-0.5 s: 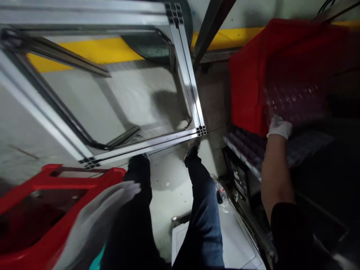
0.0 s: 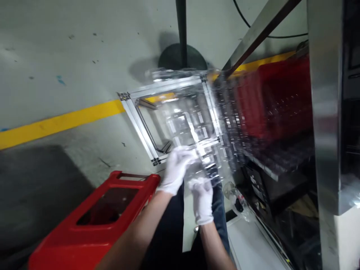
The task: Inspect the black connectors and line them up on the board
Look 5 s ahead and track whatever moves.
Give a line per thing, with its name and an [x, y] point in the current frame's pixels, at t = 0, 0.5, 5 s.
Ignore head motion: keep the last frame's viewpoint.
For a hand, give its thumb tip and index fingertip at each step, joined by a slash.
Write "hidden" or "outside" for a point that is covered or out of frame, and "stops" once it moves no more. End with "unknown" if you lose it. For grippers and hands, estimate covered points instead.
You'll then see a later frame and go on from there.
clear plastic tray: [194, 127] [165, 134] outside
left hand: [196, 155]/[189, 148] [137, 158]/[133, 152] [165, 196]/[157, 188]
right hand: [194, 183]/[199, 184] [201, 160]/[204, 160] outside

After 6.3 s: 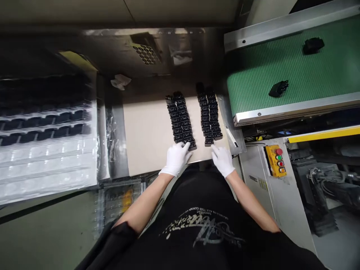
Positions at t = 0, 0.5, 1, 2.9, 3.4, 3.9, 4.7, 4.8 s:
black connector: hidden hidden hidden hidden [162, 145] [145, 136] hidden hidden
black connector: [192, 147] [192, 147] [192, 147] [192, 147] [192, 147] [192, 147] [196, 158] [212, 164]
black connector: [209, 143] [209, 143] [209, 143] [209, 143] [209, 143] [212, 146] [219, 154] [247, 166]
left hand: [192, 152]/[189, 146] [194, 152]/[189, 147] [256, 156]/[240, 160] unknown
right hand: [215, 153]/[213, 147] [209, 146]/[206, 144] [348, 222]/[319, 218] unknown

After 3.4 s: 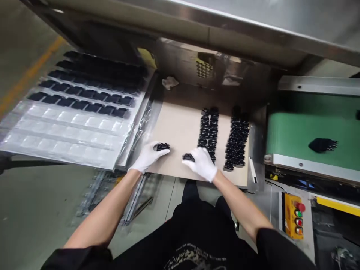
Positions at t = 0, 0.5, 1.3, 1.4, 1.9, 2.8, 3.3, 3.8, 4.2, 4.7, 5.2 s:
black connector: [188, 157] [176, 142] stops
black connector: [209, 165] [209, 165] [211, 180] [227, 194] outside outside outside outside outside hidden hidden
black connector: [228, 167] [231, 173] [236, 184] [265, 213] outside outside outside outside outside hidden hidden
left hand: [172, 151]/[168, 147] [176, 156]/[177, 152] [219, 188]/[217, 182] [236, 199]/[234, 193] outside outside outside outside outside outside outside
right hand: [184, 162]/[188, 160] [207, 158]/[205, 155] [236, 189]/[239, 181] [269, 215]/[263, 205] outside outside outside unknown

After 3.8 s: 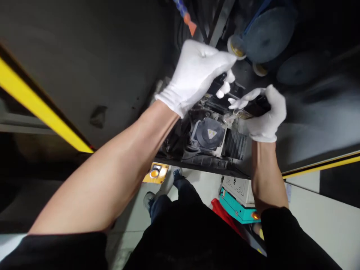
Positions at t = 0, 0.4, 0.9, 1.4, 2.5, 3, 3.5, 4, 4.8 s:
left hand: [237, 56]/[232, 81] [234, 51]/[229, 77] [238, 48]/[230, 77] [258, 38]/[234, 58] outside unknown

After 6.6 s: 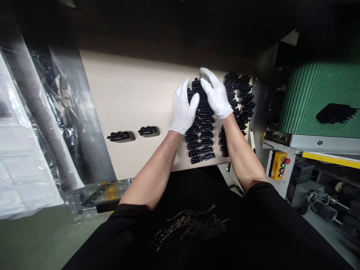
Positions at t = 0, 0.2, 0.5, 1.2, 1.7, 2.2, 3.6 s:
double row of black connectors: [237, 111] [236, 114] [244, 113] [243, 117] [235, 118] [229, 118] [232, 112]
left hand: [197, 94]/[188, 82] [197, 92]/[188, 77] [210, 136]/[206, 114] [236, 152]/[234, 132] [241, 99]/[226, 85] [241, 81]/[225, 67] [229, 156]/[228, 150]
right hand: [201, 77]/[199, 69] [248, 108]/[243, 94] [244, 152]/[251, 140] [245, 150]/[242, 147] [252, 104]/[250, 90] [248, 78]/[244, 66] [237, 151]/[235, 145]

